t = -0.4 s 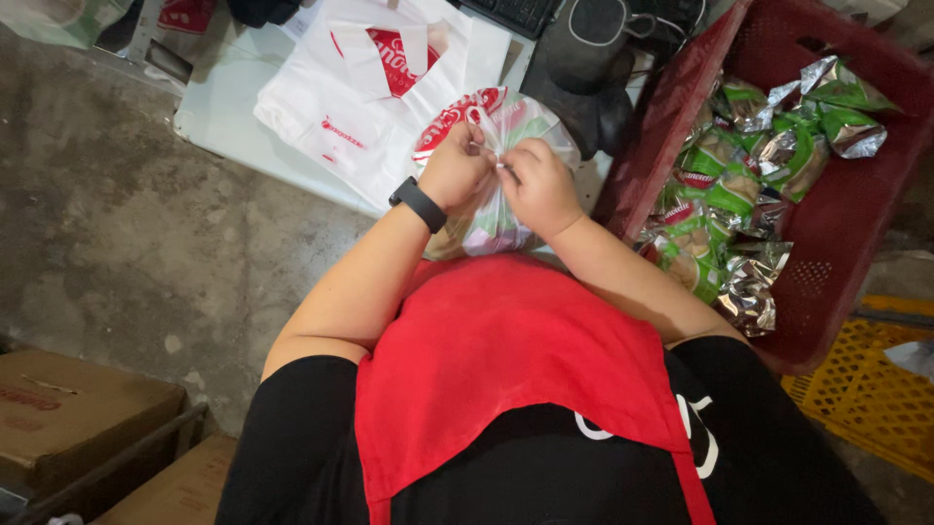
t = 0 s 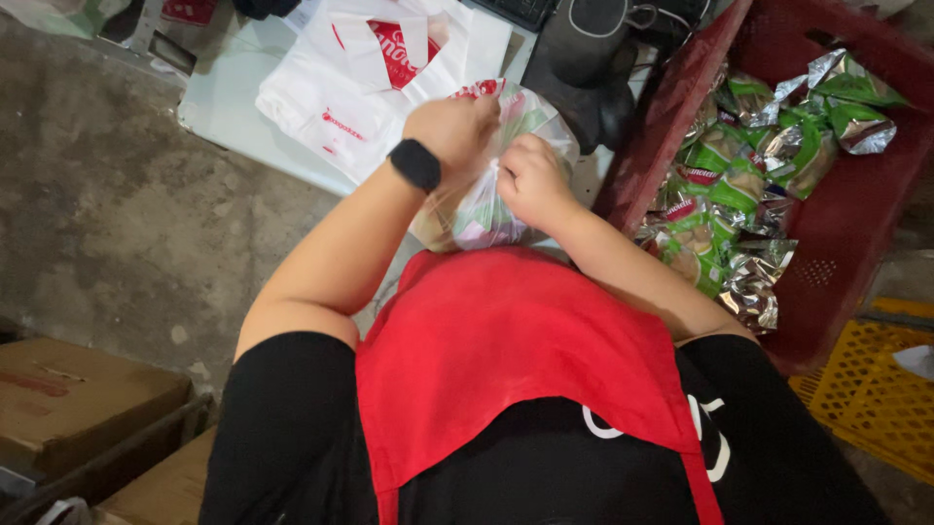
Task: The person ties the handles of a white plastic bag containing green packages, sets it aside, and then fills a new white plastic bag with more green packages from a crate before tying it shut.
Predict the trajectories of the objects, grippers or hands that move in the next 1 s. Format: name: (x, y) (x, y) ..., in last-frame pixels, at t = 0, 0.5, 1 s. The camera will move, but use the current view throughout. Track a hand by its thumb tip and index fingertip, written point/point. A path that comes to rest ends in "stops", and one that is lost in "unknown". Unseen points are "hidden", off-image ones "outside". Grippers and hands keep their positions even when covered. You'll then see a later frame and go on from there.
filled white plastic bag with red logo: (493, 169) (499, 178) (507, 194)
left hand: (493, 126)/(487, 117) (477, 101)/(474, 92) (521, 216)/(514, 199)
right hand: (501, 169)/(507, 170) (511, 188)/(513, 179) (521, 194)/(525, 187)

